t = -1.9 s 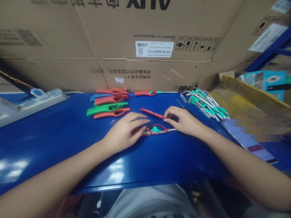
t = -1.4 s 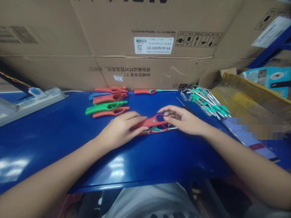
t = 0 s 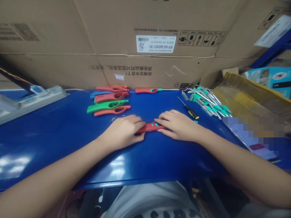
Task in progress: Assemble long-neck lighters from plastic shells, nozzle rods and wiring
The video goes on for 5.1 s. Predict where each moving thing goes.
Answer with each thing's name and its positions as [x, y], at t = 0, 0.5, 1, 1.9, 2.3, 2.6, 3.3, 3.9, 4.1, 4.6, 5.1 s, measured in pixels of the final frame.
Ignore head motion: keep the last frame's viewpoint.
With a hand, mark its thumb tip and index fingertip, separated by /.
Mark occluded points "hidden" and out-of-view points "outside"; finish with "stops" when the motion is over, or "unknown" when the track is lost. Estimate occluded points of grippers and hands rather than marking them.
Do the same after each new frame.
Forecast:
red long-neck lighter body with nozzle rod: [153, 128] [154, 124] [154, 121] [154, 132] [154, 123] [154, 123] [147, 114] [150, 121] [149, 122] [151, 125] [156, 126]
red plastic shell cover half: [151, 127] [153, 123] [152, 119] [154, 130] [154, 122] [153, 122] [147, 113] [149, 120] [148, 122] [149, 124] [154, 126]
left hand: [143, 132]/[143, 128] [146, 127]/[146, 125] [146, 125]/[144, 117] [154, 136]/[153, 133] [148, 129]/[147, 126] [147, 129]/[148, 123] [140, 120]/[142, 113] [145, 127]/[148, 121] [149, 127]/[145, 132] [148, 131]/[151, 125] [147, 131]/[151, 121]
right hand: [159, 130]/[155, 123] [161, 126]/[160, 123] [162, 123]/[163, 120] [159, 134]/[155, 130] [163, 124]/[162, 118] [166, 121]/[164, 120] [179, 108]/[177, 107] [165, 121]/[161, 118] [166, 121]/[161, 120] [167, 123]/[162, 122] [171, 125]/[174, 122]

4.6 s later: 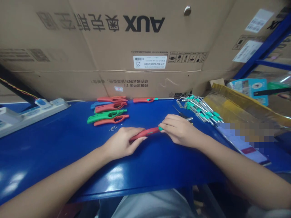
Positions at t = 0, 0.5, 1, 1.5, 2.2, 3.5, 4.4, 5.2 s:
red long-neck lighter body with nozzle rod: [148, 133] [153, 134] [153, 135] [154, 135] [155, 135] [162, 138] stops
red plastic shell cover half: [146, 132] [151, 133] [151, 134] [152, 135] [153, 135] [161, 138] stops
black and yellow screwdriver: [182, 116] [182, 116] [182, 116] [182, 116] [156, 113] [168, 113] [165, 116] [165, 119]
left hand: [145, 139]/[148, 133] [145, 139]/[148, 129] [142, 140]/[144, 134] [143, 140]/[144, 134] [144, 141]/[147, 134] [152, 144]/[154, 129] [151, 142]/[152, 141] [154, 147]/[154, 146]
right hand: [162, 130]/[158, 130] [167, 132]/[170, 129] [167, 132]/[173, 132] [169, 124]/[173, 122] [157, 114]/[159, 113] [170, 99]/[171, 109] [168, 103]/[168, 113] [164, 115]/[165, 104]

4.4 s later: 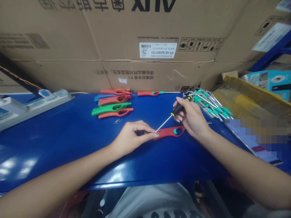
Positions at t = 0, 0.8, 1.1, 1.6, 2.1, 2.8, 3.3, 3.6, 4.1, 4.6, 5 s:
red long-neck lighter body with nozzle rod: [169, 133] [169, 133] [166, 133] [163, 133] [165, 134] [163, 134] [161, 135] [159, 136] [162, 134] [163, 134] [165, 133]
red plastic shell cover half: [168, 132] [168, 132] [166, 133] [162, 132] [164, 133] [162, 133] [160, 135] [159, 135] [162, 133] stops
black and yellow screwdriver: [176, 110] [180, 113] [180, 119] [172, 119] [175, 112] [171, 117] [160, 111] [155, 114] [161, 113] [165, 116] [165, 114]
left hand: [157, 136]/[158, 135] [160, 141]/[159, 141] [159, 140]/[159, 140] [160, 144]/[161, 144] [157, 144]/[161, 128] [155, 141]/[160, 130] [156, 142]/[160, 132] [156, 141]/[158, 135] stops
right hand: [177, 96]/[176, 106] [174, 108]/[175, 96] [177, 123]/[180, 106] [164, 132]/[169, 104] [169, 122]/[178, 95] [165, 128]/[173, 104] [154, 122]/[155, 98] [150, 124]/[148, 103] [154, 124]/[156, 101] [161, 118]/[153, 103] [166, 114]/[156, 92]

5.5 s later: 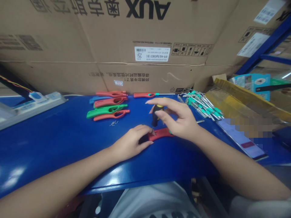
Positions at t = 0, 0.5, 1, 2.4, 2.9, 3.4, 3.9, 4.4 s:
left hand: [153, 142]/[154, 137] [153, 143]/[155, 137] [153, 142]/[155, 136] [153, 142]/[156, 133] stops
right hand: [157, 113]/[149, 103] [152, 122]/[151, 106] [157, 115]/[146, 98] [158, 111]/[147, 101] [154, 116]/[150, 103] [159, 111]/[148, 101] [157, 116]/[150, 105] [158, 115]/[146, 108]

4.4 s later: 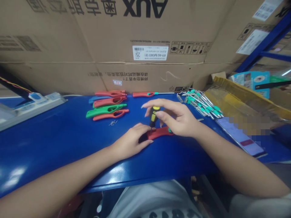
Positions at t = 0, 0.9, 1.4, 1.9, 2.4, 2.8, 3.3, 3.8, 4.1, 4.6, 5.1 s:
red long-neck lighter body with nozzle rod: [161, 133] [158, 134] [157, 135] [158, 134] [159, 118] [149, 103] [148, 101] [149, 97] [149, 96] [151, 96] [145, 99]
red plastic shell cover half: [160, 132] [157, 133] [156, 134] [157, 133] [157, 117] [147, 103] [147, 101] [147, 97] [147, 96] [150, 96] [144, 99]
black and yellow screwdriver: [155, 115] [153, 119] [151, 117] [155, 114] [187, 94] [185, 96] hidden hidden hidden hidden hidden
left hand: [153, 141]/[156, 131] [153, 140]/[155, 134] [153, 141]/[155, 134] [154, 139]/[155, 134] [145, 120]/[150, 117] [137, 105]/[141, 103] [138, 104]/[141, 102] [139, 100]/[141, 98] [139, 100]/[140, 98] [148, 103]/[149, 94] [149, 106]/[150, 97]
right hand: [156, 114]/[144, 107] [154, 121]/[143, 110] [156, 116]/[141, 107] [145, 125]/[144, 111] [192, 83]/[191, 89] [183, 96]/[178, 96] [181, 105]/[174, 100] [180, 105]/[175, 101] [181, 106]/[176, 101] [175, 104]/[173, 102] [178, 106]/[174, 104]

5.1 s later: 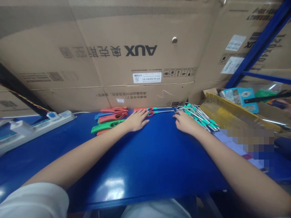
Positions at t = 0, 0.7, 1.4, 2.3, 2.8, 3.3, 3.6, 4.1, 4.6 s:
red plastic shell half: [116, 111] [122, 110] [134, 113] [154, 140] [151, 133] [150, 135] stops
red plastic shell half: hidden hidden hidden [154, 142] [152, 138] [153, 148] stops
left hand: [148, 121]/[149, 112] [123, 110]/[122, 107] [131, 116]/[129, 117] [147, 145]/[149, 135] [144, 142]/[146, 132] [141, 139]/[143, 131] [143, 140]/[145, 135] [140, 145]/[144, 143] [140, 146]/[144, 142]
right hand: [176, 120]/[172, 118] [172, 117]/[169, 115] [165, 121]/[161, 119] [164, 148]/[167, 143] [162, 131]/[164, 132] [163, 142]/[170, 141] [162, 142]/[161, 136] [159, 143]/[160, 141] [160, 143]/[160, 142]

